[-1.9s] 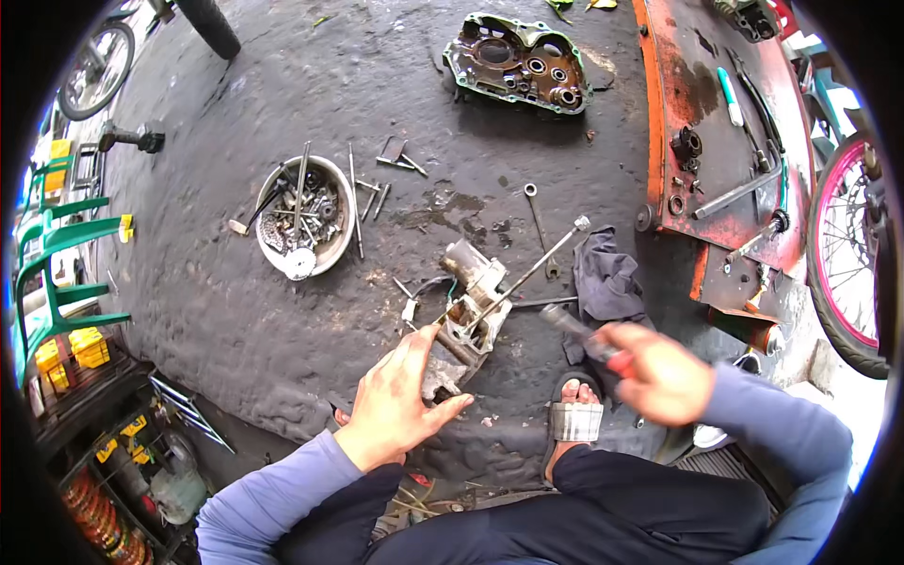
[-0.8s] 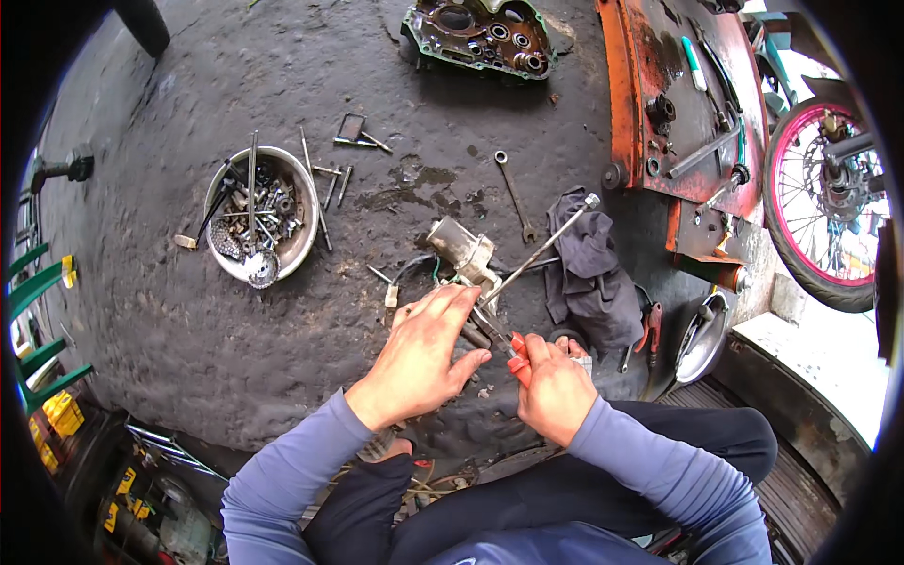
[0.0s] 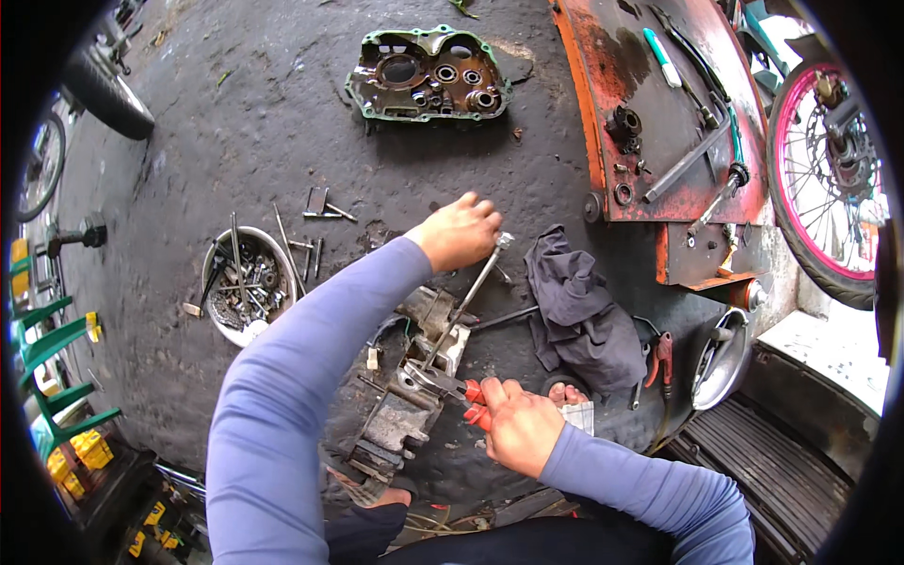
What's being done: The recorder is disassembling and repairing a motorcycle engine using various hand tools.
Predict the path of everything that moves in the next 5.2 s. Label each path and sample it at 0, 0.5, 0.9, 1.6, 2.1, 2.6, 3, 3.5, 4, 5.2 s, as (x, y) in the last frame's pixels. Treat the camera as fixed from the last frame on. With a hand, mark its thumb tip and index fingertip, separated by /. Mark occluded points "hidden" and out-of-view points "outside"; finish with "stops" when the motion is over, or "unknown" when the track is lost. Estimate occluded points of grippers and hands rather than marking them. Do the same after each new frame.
red-handled pliers: (468, 395) (465, 400) (465, 401) (467, 402) (473, 395) (472, 394) (473, 381) (466, 362) (493, 399) (468, 404)
combination wrench: (499, 266) (446, 236) (462, 208) (445, 198) (436, 199) (438, 195) (433, 198) (396, 192) (462, 170) (481, 175)
left hand: (484, 243)/(494, 235) (434, 244)/(450, 227) (459, 228)/(489, 222) (458, 219)/(474, 213) (509, 254)/(486, 230) (513, 243)/(490, 227) (519, 248)/(487, 231) (505, 238)/(478, 236) (491, 275)/(503, 253) (499, 255)/(512, 237)
right hand: (492, 424)/(491, 397) (472, 421)/(497, 410) (475, 420)/(497, 405) (477, 426)/(496, 406) (492, 420)/(491, 391) (490, 428)/(494, 393) (491, 401)/(482, 369) (487, 372)/(471, 340) (511, 422)/(499, 382) (491, 439)/(505, 401)

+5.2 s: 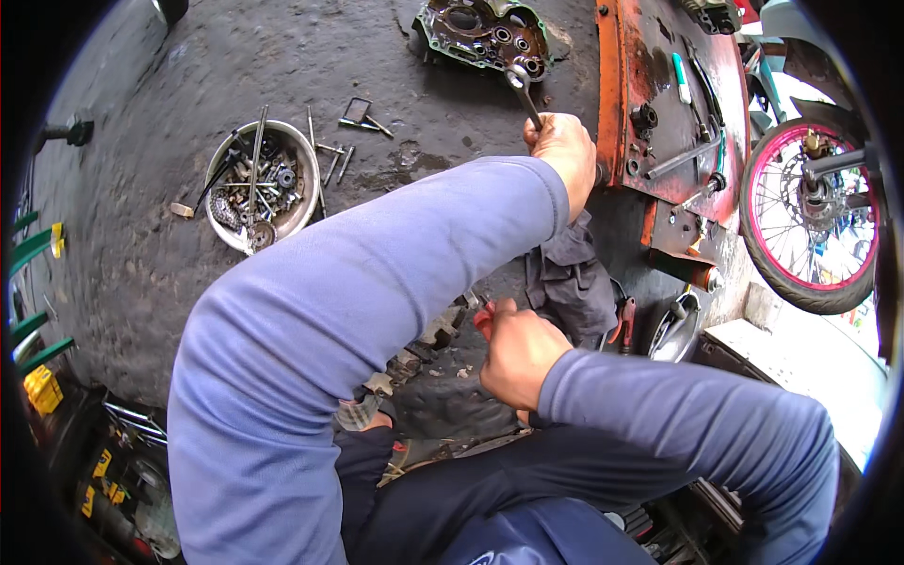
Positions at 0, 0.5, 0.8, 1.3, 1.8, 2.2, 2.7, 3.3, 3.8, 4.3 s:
red-handled pliers: (484, 316) (482, 297) (484, 299) (488, 305) (509, 294) (476, 297) (454, 294) (500, 301) (498, 286) (490, 304)
combination wrench: (537, 121) (499, 123) (502, 142) (497, 121) (459, 136) (476, 105) (493, 104) (486, 101) (507, 123) (468, 130)
left hand: (536, 187)/(545, 177) (512, 180)/(517, 171) (493, 166)/(490, 162) (529, 172)/(521, 171) (557, 163)/(537, 162) (559, 161)/(536, 156) (569, 162)/(545, 160) (561, 159)/(538, 157) (537, 175)/(532, 167) (560, 159)/(538, 158)
right hand: (506, 350)/(516, 317) (494, 316)/(492, 288) (470, 288)/(456, 263) (496, 322)/(490, 294) (511, 323)/(524, 307) (507, 342)/(512, 329) (474, 337)/(498, 361) (513, 320)/(500, 281) (504, 294)/(484, 255) (513, 339)/(514, 314)

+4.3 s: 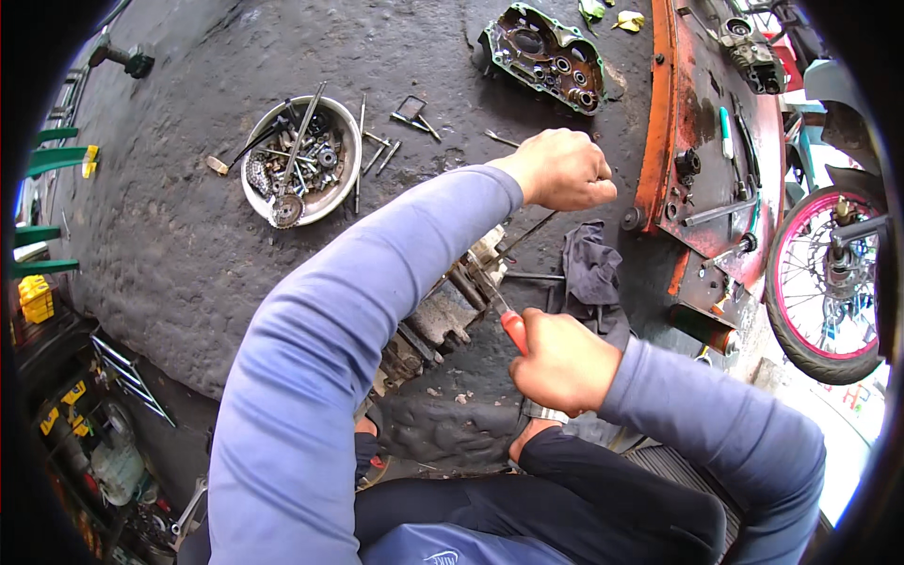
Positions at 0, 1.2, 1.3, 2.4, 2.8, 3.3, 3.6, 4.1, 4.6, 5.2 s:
red-handled pliers: (511, 322) (493, 300) (496, 300) (504, 318) (515, 335) (507, 340) (517, 332) (506, 317) (503, 305) (512, 326)
combination wrench: (520, 145) (544, 126) (552, 132) (502, 147) (554, 172) (615, 206) (581, 176) (520, 131) (503, 127) (564, 134)
silver engine crankcase half with long stud: (441, 311) (441, 311) (441, 311) (441, 311) (449, 299) (420, 291) (423, 284) (441, 293) (450, 216) (450, 216)
left hand: (606, 189)/(584, 186) (583, 197)/(570, 189) (573, 194)/(564, 187) (604, 192)/(591, 187) (622, 212)/(587, 212) (640, 228)/(630, 230) (624, 203)/(611, 205) (593, 186)/(578, 182) (570, 175)/(560, 174) (592, 198)/(596, 191)
right hand: (529, 361)/(533, 339) (511, 323)/(506, 290) (512, 320)/(506, 286) (519, 332)/(519, 302) (520, 343)/(522, 310) (524, 382)/(534, 353) (531, 371)/(537, 342) (521, 334)/(509, 290) (519, 326)/(510, 280) (516, 364)/(531, 359)

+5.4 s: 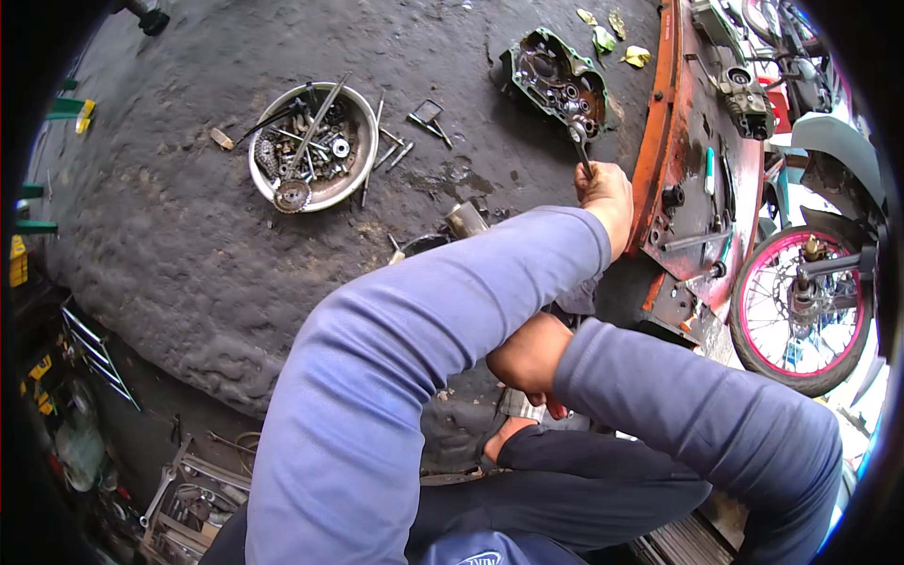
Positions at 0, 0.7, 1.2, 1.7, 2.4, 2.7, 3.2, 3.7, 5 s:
red-handled pliers: (544, 393) (505, 306) (496, 306) (505, 316) (496, 305) (529, 328) (543, 328) (524, 313) (531, 228)
combination wrench: (586, 165) (548, 152) (529, 158) (509, 164) (537, 145) (549, 131) (453, 74) (419, 80) (385, 84)
silver engine crankcase half with long stud: (466, 223) (466, 223) (444, 299) (441, 291) (434, 314) (440, 303) (432, 292) (419, 289) (415, 281)
left hand: (583, 215)/(588, 210) (600, 214)/(592, 210) (609, 242)/(586, 237) (588, 225)/(582, 224) (577, 204)/(569, 201) (582, 206)/(570, 203) (519, 126)/(505, 126) (495, 109)/(482, 110) (488, 135)/(456, 129)
right hand: (496, 359)/(499, 359) (519, 354)/(523, 357) (502, 346)/(523, 351) (516, 351)/(525, 328) (501, 319)/(498, 284) (547, 349)/(551, 331) (553, 324)/(564, 308) (527, 335)/(535, 331) (550, 257)/(545, 249)

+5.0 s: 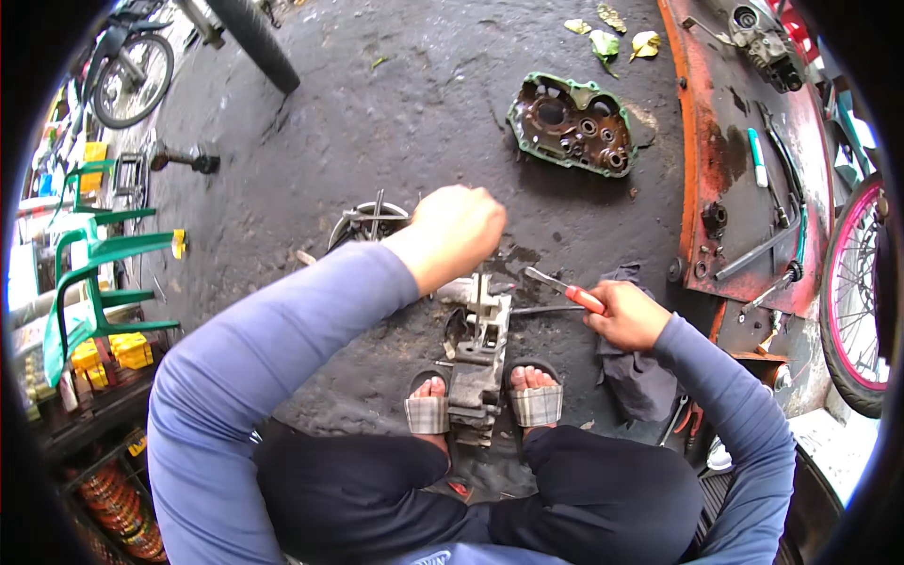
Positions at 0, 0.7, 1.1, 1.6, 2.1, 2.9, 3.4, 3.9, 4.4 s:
red-handled pliers: (576, 294) (545, 359) (528, 368) (513, 368) (527, 375) (533, 350) (531, 372) (543, 352) (546, 356)
combination wrench: (398, 218) (432, 204) (437, 227) (431, 219) (420, 219) (401, 220) (411, 226) (419, 231) (425, 229)
left hand: (501, 231)/(474, 233) (491, 244)/(487, 242) (501, 245)/(495, 248) (511, 227)/(504, 226) (500, 225)/(507, 228) (507, 229)/(482, 231) (520, 220)/(519, 224) (514, 222)/(498, 231) (511, 225)/(494, 230)
right hand: (596, 321)/(595, 310) (577, 383)/(559, 358) (545, 393)/(549, 372) (522, 380)/(547, 363) (550, 383)/(560, 355) (556, 342)/(548, 321) (547, 382)/(569, 373) (557, 349)/(552, 329) (562, 354)/(551, 330)

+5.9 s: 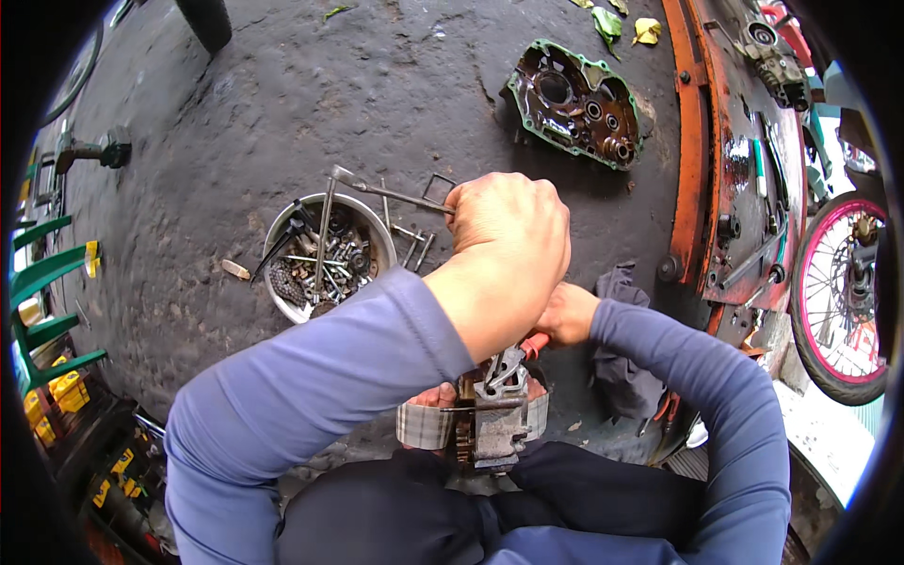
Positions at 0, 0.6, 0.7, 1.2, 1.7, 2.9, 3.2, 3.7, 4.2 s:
red-handled pliers: (531, 346) (539, 407) (530, 411) (534, 407) (536, 372) (581, 387) (573, 393) (543, 405) (527, 410)
combination wrench: (435, 206) hidden hidden hidden (394, 226) (398, 195) (428, 187) hidden hidden
left hand: (525, 230)/(510, 242) (556, 257)/(529, 234) (553, 256)/(531, 239) (540, 247)/(523, 241) (527, 229)/(497, 236) (548, 231)/(502, 236) (552, 230)/(500, 232) (549, 254)/(519, 244) (550, 257)/(517, 234)
right hand: (528, 344)/(515, 319) (558, 424)/(577, 394) (543, 424)/(577, 401) (549, 423)/(573, 403) (557, 365)/(530, 335) (587, 405)/(586, 360) (581, 408)/(581, 365) (566, 424)/(572, 384) (543, 430)/(566, 404)

